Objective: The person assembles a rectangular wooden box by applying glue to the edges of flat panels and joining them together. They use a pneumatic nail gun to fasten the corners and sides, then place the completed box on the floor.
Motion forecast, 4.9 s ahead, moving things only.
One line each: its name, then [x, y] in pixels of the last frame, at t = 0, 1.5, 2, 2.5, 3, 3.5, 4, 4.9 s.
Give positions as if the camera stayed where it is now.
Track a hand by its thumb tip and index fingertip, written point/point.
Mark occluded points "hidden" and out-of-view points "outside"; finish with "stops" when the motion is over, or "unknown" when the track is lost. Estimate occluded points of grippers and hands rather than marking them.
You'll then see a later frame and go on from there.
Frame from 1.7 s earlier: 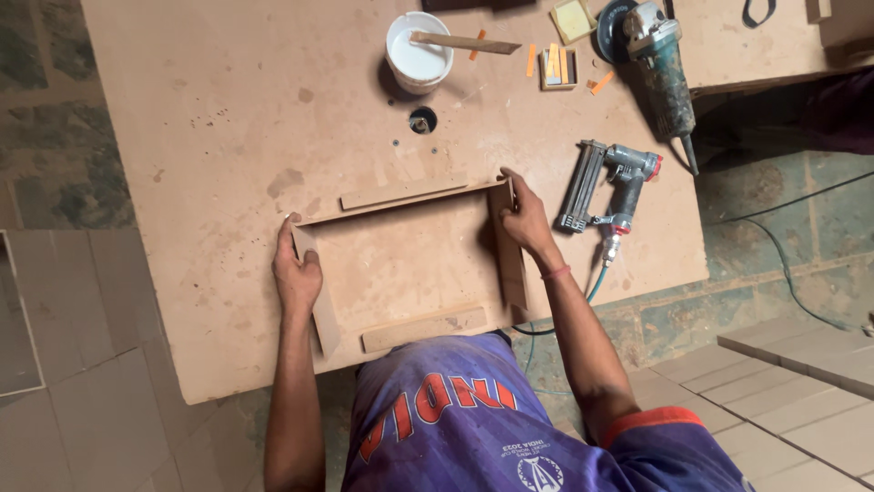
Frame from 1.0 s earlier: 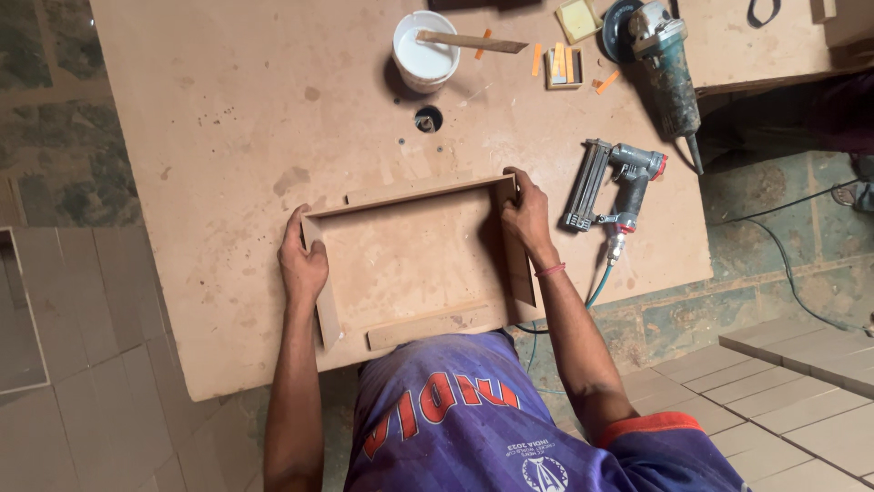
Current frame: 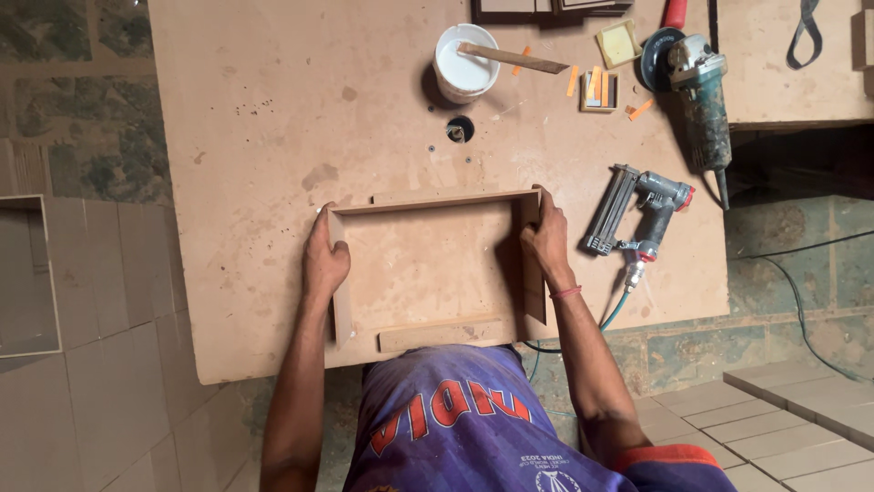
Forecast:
rectangular wooden box frame: [438, 267] [408, 242] [408, 242] [408, 242] [408, 242] [408, 242] [459, 258] [461, 276]
long flat wooden panel: hidden outside outside outside [426, 220] [465, 369] [469, 348] [475, 349]
left hand: [338, 245]/[330, 204] [274, 204]/[245, 192] unknown
right hand: [534, 230]/[540, 189] [491, 90]/[505, 48] outside outside [437, 246]/[450, 224] [454, 365]/[487, 352] [457, 352]/[480, 341] [457, 353]/[482, 353]

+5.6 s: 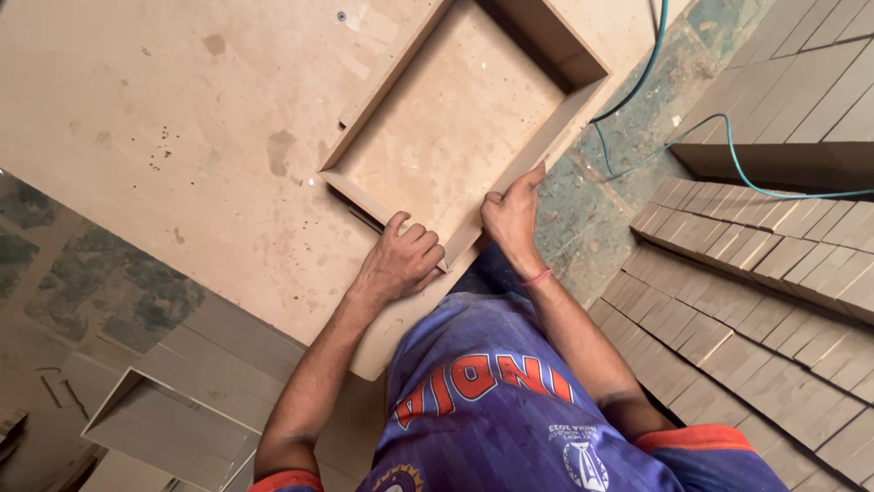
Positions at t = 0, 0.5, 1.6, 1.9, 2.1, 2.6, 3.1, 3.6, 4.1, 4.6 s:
rectangular wooden box frame: [457, 123] [441, 109] [443, 151] [446, 150] [449, 149] [475, 156] [491, 155] [506, 156] [510, 154] [514, 155]
long flat wooden panel: [526, 171] [509, 165] [538, 192] [535, 190] [536, 190] [551, 191] [551, 183] stops
gray and red pneumatic nail gun: outside outside outside outside outside outside outside [659, 34] [662, 35] [670, 30]
left hand: [442, 274]/[432, 256] [450, 277]/[436, 231] [614, 85]/[591, 45] [617, 81]/[598, 41] [614, 81]/[595, 41] [610, 82]/[598, 42] [606, 77]/[595, 37] [608, 79]/[599, 37] [606, 79]/[597, 36] [609, 78]/[585, 43]
right hand: [501, 192]/[541, 156] [522, 164]/[532, 143] [603, 83]/[593, 80] [598, 82]/[594, 75] [599, 82]/[590, 77] outside outside [662, 34]/[643, 41] [663, 44]/[644, 47] [674, 42]/[654, 42]

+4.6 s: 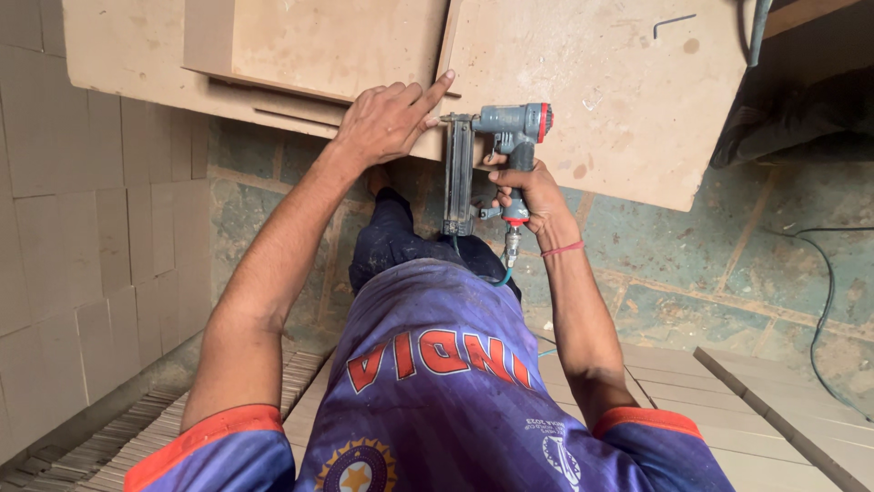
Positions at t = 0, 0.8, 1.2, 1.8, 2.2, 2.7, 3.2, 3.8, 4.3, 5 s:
rectangular wooden box frame: [325, 48] [325, 46] [324, 46] [345, 39] [345, 39] [345, 39] [345, 39] [345, 39] [345, 39] [356, 18]
long flat wooden panel: [311, 94] [312, 94] [311, 93] [333, 89] [333, 89] [333, 89] [333, 89] [333, 89] [333, 89] [335, 98]
gray and red pneumatic nail gun: [494, 161] [494, 165] [496, 164] [499, 167] [478, 186] [478, 184] [479, 182] [479, 186] [476, 187] [587, 26]
left hand: [436, 123]/[448, 73] [430, 120]/[455, 86] [430, 120]/[455, 86] [443, 156]/[451, 154] [458, 170]/[448, 168] [457, 166]/[447, 166] [457, 165]/[447, 162] [455, 167]/[445, 163] [449, 172]/[439, 160] [426, 141]/[433, 129]
right hand: [493, 179]/[489, 164] [494, 186]/[489, 168] [497, 185]/[493, 167] [494, 203]/[514, 137] [480, 235]/[478, 176] [481, 236]/[478, 178] [483, 237]/[479, 175] [480, 241]/[479, 178] [483, 248]/[479, 178] [592, 102]/[627, 58]

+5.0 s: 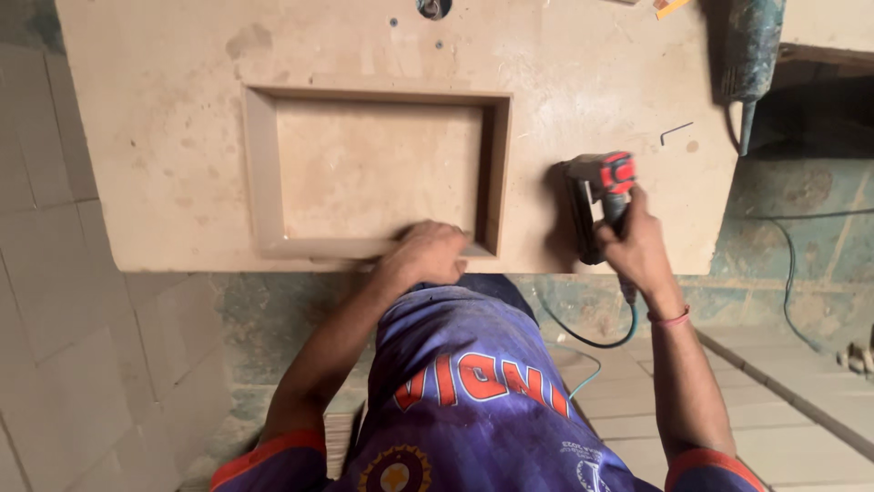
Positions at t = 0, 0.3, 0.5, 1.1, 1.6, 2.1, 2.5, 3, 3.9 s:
rectangular wooden box frame: [378, 174] [379, 164] [380, 149] [383, 141] [381, 132] [384, 109] [378, 111] [372, 115] [371, 123]
long flat wooden panel: [376, 250] [375, 233] [374, 219] [395, 198] [394, 189] [401, 166] [394, 166] [388, 169] [386, 177]
gray and red pneumatic nail gun: [602, 205] [609, 179] [585, 162] [555, 140] [554, 117] [539, 127] [540, 118] [534, 120] [535, 134]
left hand: [461, 268]/[461, 250] [473, 264]/[465, 234] [488, 170]/[477, 145] [512, 88]/[501, 74] [501, 85]/[492, 81] [501, 65]/[495, 64] [498, 81]/[490, 68] [493, 86]/[487, 75] [491, 90]/[486, 84]
right hand: [600, 222]/[623, 181] [609, 183]/[618, 174] [592, 159]/[591, 163] [561, 137]/[555, 136] [556, 118]/[551, 115] [545, 139]/[539, 127] [545, 132]/[540, 118] [542, 135]/[536, 120] [539, 145]/[534, 134]

